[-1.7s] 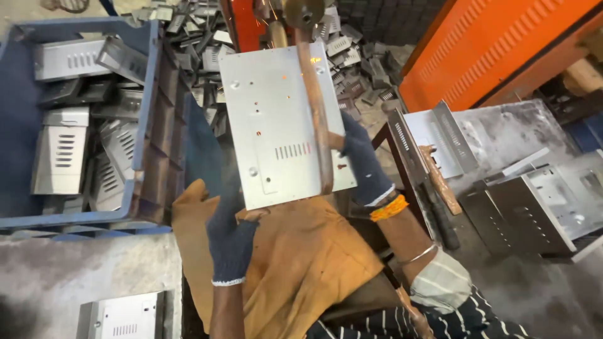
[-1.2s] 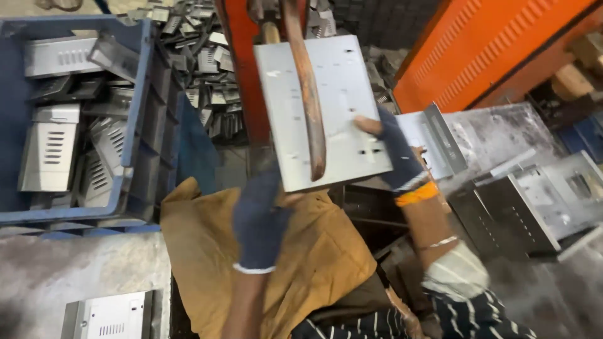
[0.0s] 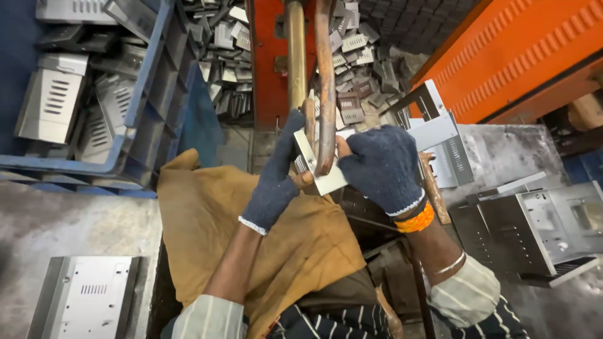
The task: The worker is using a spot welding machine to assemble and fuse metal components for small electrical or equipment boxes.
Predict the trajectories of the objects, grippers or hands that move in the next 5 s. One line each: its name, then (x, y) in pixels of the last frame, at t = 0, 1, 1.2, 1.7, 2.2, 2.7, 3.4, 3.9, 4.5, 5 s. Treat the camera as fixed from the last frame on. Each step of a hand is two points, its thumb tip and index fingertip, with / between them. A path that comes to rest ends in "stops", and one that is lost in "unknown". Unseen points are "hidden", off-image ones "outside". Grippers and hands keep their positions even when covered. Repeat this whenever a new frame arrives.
grey sheet-metal box with louvered end: (391, 137) (294, 216) (302, 220) (244, 100) (244, 99) (259, 123) outside (598, 228) (529, 223) (529, 223)
grey perforated sheet-metal chassis: (89, 297) (89, 297) (89, 297) (89, 297) (89, 297) (89, 297) hidden hidden (74, 318) (38, 320)
left hand: (315, 174)/(299, 116) (208, 221)/(238, 204) (257, 198)/(250, 221) (304, 135)/(286, 137) (305, 142)/(293, 142) (312, 151)/(298, 150) (530, 308)/(568, 292) (466, 261)/(459, 253) (137, 286)/(113, 284) (124, 308)/(108, 285)
right hand: (345, 156)/(359, 158) (335, 195)/(347, 213) (360, 192)/(351, 180) (322, 169)/(338, 119) (321, 170)/(336, 128) (370, 144)/(344, 124) outside (589, 244)/(584, 248) (195, 283)/(207, 276) (113, 300)/(42, 287)

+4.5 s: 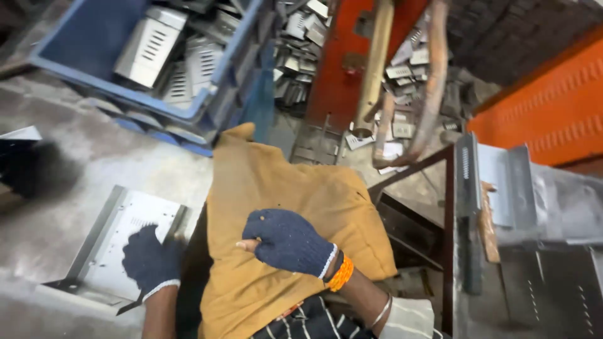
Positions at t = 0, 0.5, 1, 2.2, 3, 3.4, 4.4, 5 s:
grey perforated sheet-metal chassis: (122, 250) (94, 239) (265, 126) (597, 99) (432, 155) (437, 155) (458, 78) (464, 80)
small louvered metal panel: (204, 64) (204, 64) (204, 64) (229, 114) (341, 177) (348, 171) (360, 108) (358, 112)
left hand: (176, 238)/(157, 230) (170, 253)/(160, 228) (165, 71)/(163, 56) (211, 112)/(239, 89) (323, 148)/(341, 168) (334, 139)/(355, 155) (387, 147)/(345, 104) (389, 153)/(347, 112)
right hand: (241, 248)/(252, 245) (173, 240)/(123, 209) (294, 186)/(325, 187) (478, 173)/(472, 149) (412, 200)/(413, 186) (412, 201)/(426, 179) (438, 131)/(432, 114) (434, 136)/(440, 120)

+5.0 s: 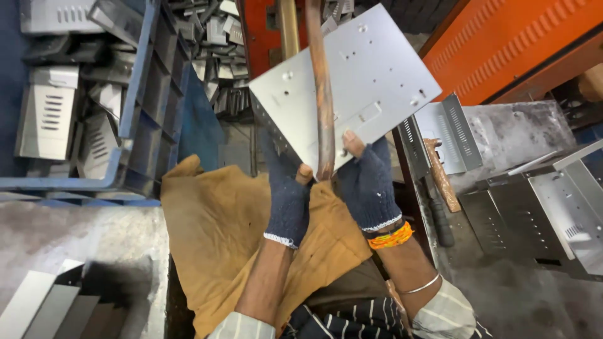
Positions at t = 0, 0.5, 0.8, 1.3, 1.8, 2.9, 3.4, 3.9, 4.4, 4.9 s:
grey perforated sheet-metal chassis: (344, 89) (349, 126) (366, 107) (369, 102) (367, 98) (330, 82) (303, 91) (271, 98) (330, 146) (358, 198)
small louvered metal panel: (273, 132) hidden hidden hidden hidden hidden hidden hidden (298, 190) (351, 237)
left hand: (310, 167)/(267, 130) (270, 171)/(266, 137) (297, 168)/(299, 131) (304, 161)/(309, 147) (301, 168)/(309, 151) (325, 171)/(289, 137) (284, 183)/(252, 135) (233, 187)/(225, 165) (283, 172)/(281, 168) (360, 229)/(356, 219)
right hand: (349, 135)/(352, 115) (382, 158)/(367, 130) (411, 123)/(391, 103) (396, 126)/(394, 105) (394, 125)/(392, 93) (362, 78)/(353, 72) (341, 97)/(333, 75) (311, 103)/(317, 80) (370, 143)/(343, 143) (429, 181)/(435, 168)

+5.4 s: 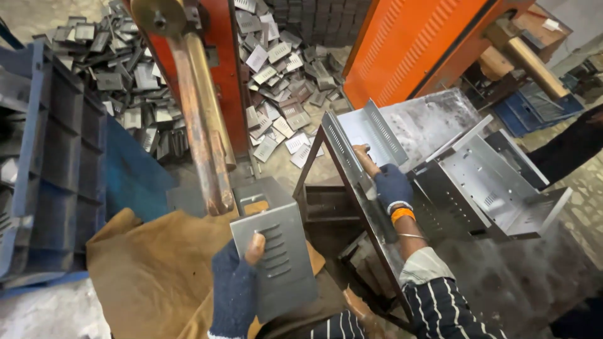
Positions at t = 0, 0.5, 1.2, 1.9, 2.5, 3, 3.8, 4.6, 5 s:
grey perforated sheet-metal chassis: (271, 245) (267, 241) (279, 245) (281, 244) (277, 250) (269, 248) (304, 156) (295, 160) (243, 265)
small louvered metal panel: (274, 264) (270, 258) (280, 258) (285, 253) (277, 270) (243, 280) (218, 194) (218, 205) (244, 270)
copper-coloured hammer: (370, 166) (373, 166) (373, 225) (350, 240) (376, 159) (376, 164) stops
left hand: (258, 238)/(265, 232) (252, 238)/(262, 236) (263, 233)/(272, 225) (267, 231)/(275, 227) (263, 244)/(270, 235) (239, 254)/(231, 257) (238, 219)/(207, 155) (167, 206)/(205, 160) (169, 255)/(187, 255)
right hand: (377, 172)/(382, 172) (382, 173)/(388, 174) (369, 199)/(363, 191) (345, 222)/(332, 217) (378, 168)/(379, 146) (268, 217)/(290, 224) (255, 176)/(274, 180) (248, 176)/(265, 180) (290, 224)/(275, 215)

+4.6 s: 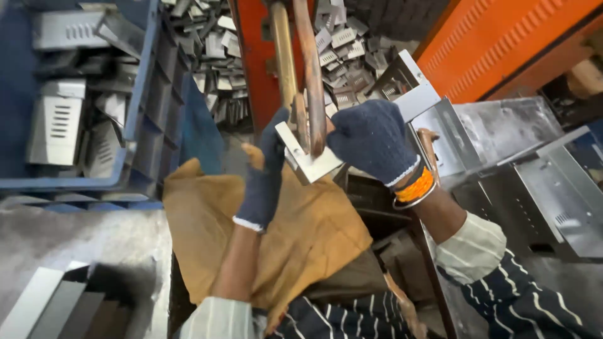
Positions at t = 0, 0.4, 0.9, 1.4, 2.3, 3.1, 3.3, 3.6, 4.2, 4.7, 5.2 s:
grey perforated sheet-metal chassis: (372, 122) (302, 212) (229, 119) (226, 106) (240, 98) outside outside outside hidden hidden hidden
small louvered metal panel: (292, 153) (302, 217) (321, 138) (320, 127) (331, 120) (584, 203) (598, 164) (563, 176) hidden hidden hidden
grey perforated sheet-metal chassis: (33, 301) (33, 301) (33, 301) (33, 301) (33, 301) (33, 301) (33, 301) (33, 301) (33, 301) outside hidden
left hand: (248, 145)/(283, 113) (240, 190)/(250, 196) (283, 123)/(258, 132) (278, 116)/(261, 123) (290, 117)/(276, 113) (490, 250)/(516, 228) (469, 246)/(482, 232) (451, 234)/(468, 219) (128, 263)/(90, 239) (62, 330)/outside (41, 314)/(30, 276)
right hand: (329, 128)/(342, 135) (355, 182)/(341, 172) (311, 164)/(318, 110) (305, 154)/(317, 107) (358, 116)/(327, 97) outside (587, 172)/outside (563, 175)/(599, 161) (227, 273)/(226, 269) (214, 292)/(213, 284) (93, 285)/(60, 269)

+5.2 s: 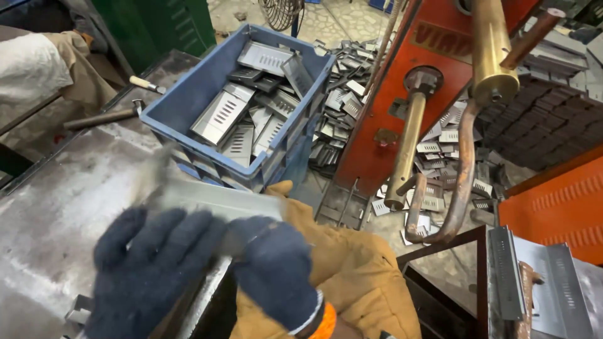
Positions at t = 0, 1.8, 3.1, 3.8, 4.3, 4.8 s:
grey perforated sheet-metal chassis: (203, 207) hidden (474, 237) (498, 198) (497, 185) (494, 182)
small louvered metal panel: hidden (306, 180) (385, 240) (402, 203) (408, 187) (409, 183)
left hand: (201, 251)/(217, 222) (285, 181)/(314, 187) (379, 223)/(389, 235) (421, 248)/(390, 183) (427, 222)/(397, 173) (429, 219)/(394, 167)

